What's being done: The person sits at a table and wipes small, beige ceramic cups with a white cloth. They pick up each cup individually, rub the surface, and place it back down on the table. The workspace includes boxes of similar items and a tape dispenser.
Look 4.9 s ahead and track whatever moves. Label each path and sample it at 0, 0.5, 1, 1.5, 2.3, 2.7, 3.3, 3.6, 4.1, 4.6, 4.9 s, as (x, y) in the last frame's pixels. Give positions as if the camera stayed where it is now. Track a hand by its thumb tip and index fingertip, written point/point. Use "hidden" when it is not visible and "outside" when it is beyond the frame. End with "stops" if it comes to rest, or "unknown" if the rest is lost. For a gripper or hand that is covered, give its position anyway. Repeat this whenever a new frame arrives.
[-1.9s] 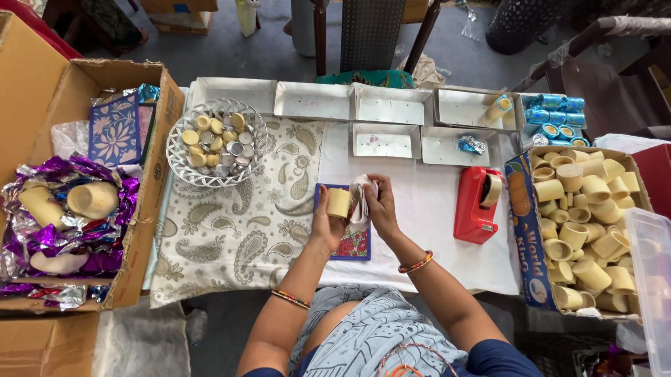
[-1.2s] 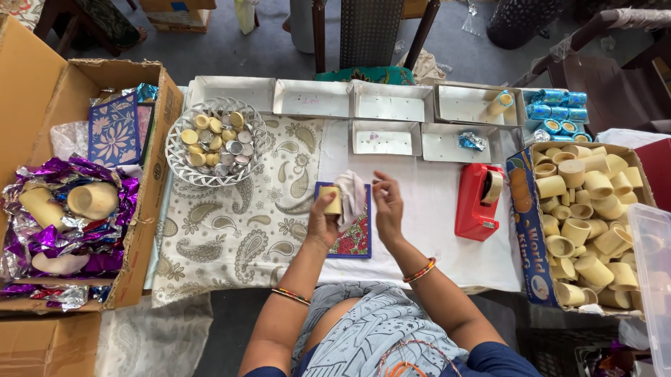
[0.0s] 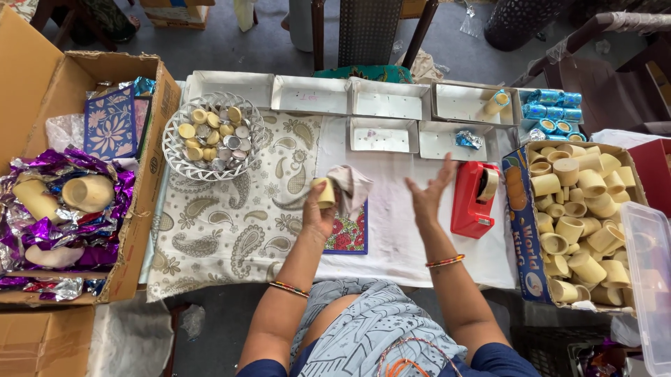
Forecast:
small beige cup: (324, 193) (331, 193) (338, 193) (340, 193) (343, 185) (342, 193) (340, 195) (338, 193) (344, 189) (338, 191) (340, 196)
white wiping cloth: (349, 188) (348, 196) (351, 186) (359, 198) (357, 191) (358, 192) (355, 190) (347, 194) (352, 199) (349, 199) (355, 189)
left hand: (326, 184)/(327, 181) (333, 184)/(343, 184) (330, 180)/(341, 179) (335, 179)/(336, 182) (331, 174)/(333, 178) (333, 179)/(347, 178) (332, 184)/(341, 178) (335, 182)/(346, 181) (339, 182)/(347, 177) (328, 185)/(346, 186) (331, 184)/(346, 187)
right hand: (406, 176)/(446, 153) (345, 205)/(344, 188) (345, 190)/(341, 176) (352, 190)/(354, 180) (361, 186)/(368, 170) (350, 200)/(353, 187) (350, 187)/(352, 177) (349, 196)/(346, 188) (351, 202)/(353, 188) (347, 203)/(343, 191) (355, 190)/(353, 182)

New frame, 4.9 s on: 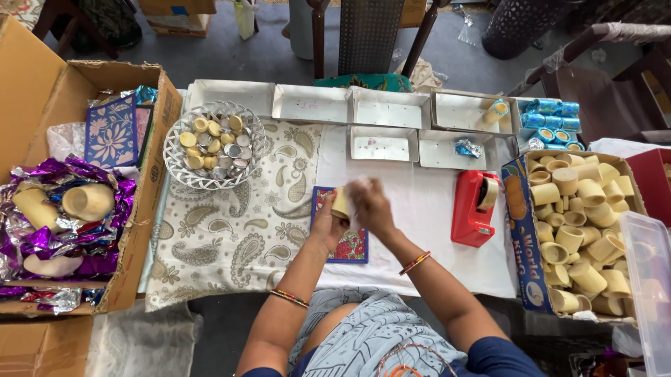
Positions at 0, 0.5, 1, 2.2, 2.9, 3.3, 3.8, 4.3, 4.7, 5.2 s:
small beige cup: (341, 202) (350, 202) hidden (348, 198) (348, 203) (348, 196) (347, 187) (346, 186) (349, 188) (353, 190)
white wiping cloth: (356, 196) (365, 192) (344, 209) (364, 198) (363, 214) (365, 196) (365, 191) (361, 192) (355, 198) (365, 197)
left hand: (333, 191)/(347, 193) (342, 190)/(351, 187) (335, 185)/(338, 189) (334, 184)/(345, 186) (353, 201)/(344, 196) (343, 190)/(344, 192) (346, 190)/(341, 182) (343, 191)/(344, 184) (335, 192)/(351, 186) (347, 190)/(350, 187)
right hand: (357, 197)/(354, 189) (364, 190)/(365, 178) (339, 211)/(334, 200) (369, 182)/(369, 174) (359, 192)/(350, 190) (347, 212)/(346, 202) (364, 193)/(368, 179) (360, 195)/(368, 176) (349, 208)/(351, 187) (367, 188)/(363, 184)

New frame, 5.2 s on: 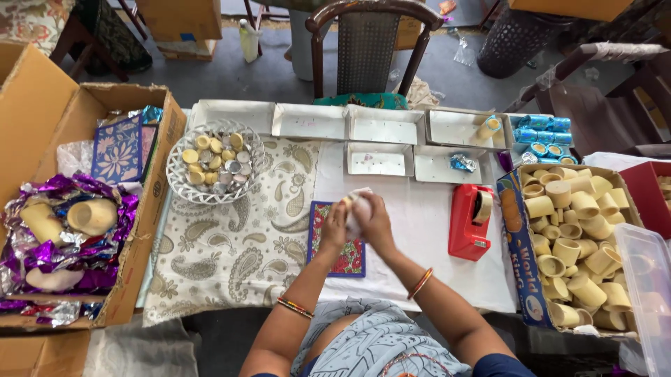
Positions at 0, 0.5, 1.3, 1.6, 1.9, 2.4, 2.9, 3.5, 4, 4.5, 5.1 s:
small beige cup: (347, 204) (346, 208) (346, 210) (345, 212) (341, 212) (336, 213) (335, 212) (336, 216) (337, 220) (337, 220) (332, 223)
white wiping cloth: (359, 210) (359, 219) (359, 218) (359, 218) (354, 214) (350, 216) (360, 208) (338, 220) (354, 220) (349, 219) (344, 219)
left hand: (341, 204)/(345, 201) (339, 210)/(344, 210) (342, 214)/(343, 219) (342, 217)/(341, 223) (340, 214)/(342, 219) (338, 216)/(338, 222) (332, 212)/(324, 206) (319, 212)/(335, 204) (329, 208)/(334, 206) (326, 206)/(331, 205) (343, 231)/(332, 213)
right hand: (360, 202)/(357, 198) (353, 212)/(353, 207) (348, 222)/(353, 204) (351, 219)/(350, 207) (346, 223)/(350, 206) (341, 230)/(344, 208) (358, 206)/(360, 199) (340, 225)/(334, 215) (354, 210)/(348, 204) (351, 217)/(350, 209) (347, 226)/(343, 213)

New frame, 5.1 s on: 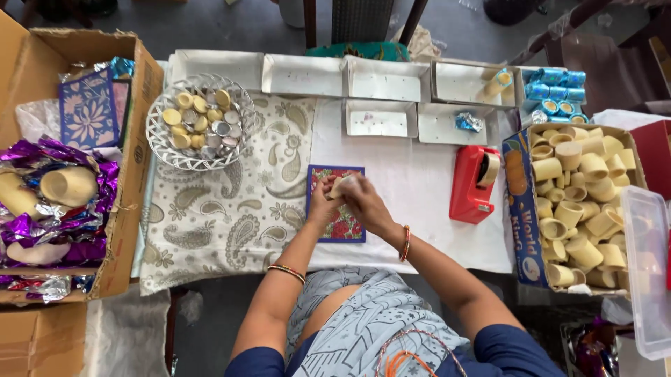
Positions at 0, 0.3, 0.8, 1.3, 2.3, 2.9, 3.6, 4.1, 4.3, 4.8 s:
small beige cup: (337, 187) (335, 195) (338, 186) (341, 174) (346, 182) (339, 193) (347, 193) (342, 182) (339, 180) (349, 177)
white wiping cloth: (350, 185) (343, 189) (347, 179) (350, 180) (343, 196) (355, 183) (373, 175) (360, 180) (351, 181) (344, 190)
left hand: (348, 197)/(336, 177) (347, 206)/(337, 188) (343, 189)/(336, 191) (331, 179)/(339, 180) (332, 174)/(347, 176) (334, 171)/(336, 171) (329, 171)/(345, 178) (329, 176)/(347, 174) (330, 173)/(341, 170) (335, 170)/(348, 169)
right hand: (353, 193)/(349, 180) (343, 208)/(331, 197) (344, 192)/(338, 181) (341, 191)/(335, 184) (353, 195)/(349, 185) (357, 185)/(355, 174) (375, 166)/(374, 161) (355, 179)/(355, 167) (345, 195)/(343, 187) (342, 201)/(336, 193)

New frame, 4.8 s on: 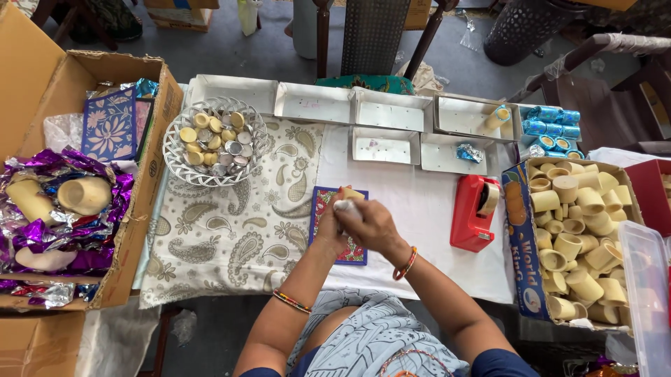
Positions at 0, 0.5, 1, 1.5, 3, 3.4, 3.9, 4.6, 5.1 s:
small beige cup: (351, 198) (343, 206) (343, 211) (345, 209) (344, 200) (345, 212) (344, 211) (343, 205) (349, 199)
white wiping cloth: (346, 208) (359, 214) (357, 219) (365, 208) (348, 219) (361, 204) (357, 202) (358, 207) (367, 188)
left hand: (338, 191)/(350, 191) (337, 196)/(340, 195) (336, 197)/(343, 203) (338, 196)/(341, 200) (329, 192)/(343, 189) (338, 194)/(345, 192) (335, 194)/(342, 191) (338, 191)/(345, 190) (339, 185)/(344, 181)
right hand: (344, 219)/(339, 211) (358, 201)/(358, 185) (356, 210)/(355, 196) (365, 199)/(365, 188) (353, 217)/(346, 209) (360, 202)/(356, 192) (355, 208)/(351, 198) (357, 206)/(351, 195) (363, 188)/(357, 177)

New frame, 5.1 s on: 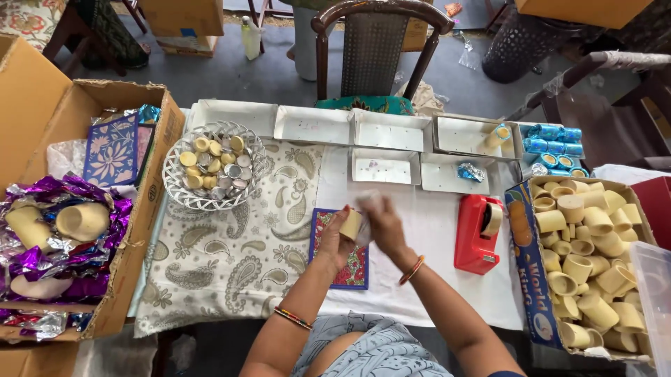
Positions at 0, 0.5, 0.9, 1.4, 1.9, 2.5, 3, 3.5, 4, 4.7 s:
white wiping cloth: (368, 214) (352, 234) (365, 215) (366, 219) (361, 223) (360, 219) (368, 220) (364, 222) (360, 223) (353, 215)
left hand: (340, 210)/(345, 206) (342, 211)/(348, 213) (343, 211)/(348, 211) (342, 212)/(349, 208) (335, 214)/(344, 210) (341, 216)/(351, 211) (352, 217)/(356, 217) (338, 210)/(351, 209) (342, 214)/(350, 212) (334, 197)/(341, 205)
right hand: (364, 213)/(358, 203) (356, 234)/(355, 217) (357, 227)/(351, 214) (360, 225)/(354, 214) (355, 224)/(350, 212) (357, 225)/(354, 214) (361, 225)/(361, 212) (366, 225)/(362, 214) (357, 227)/(353, 219) (357, 214)/(353, 199)

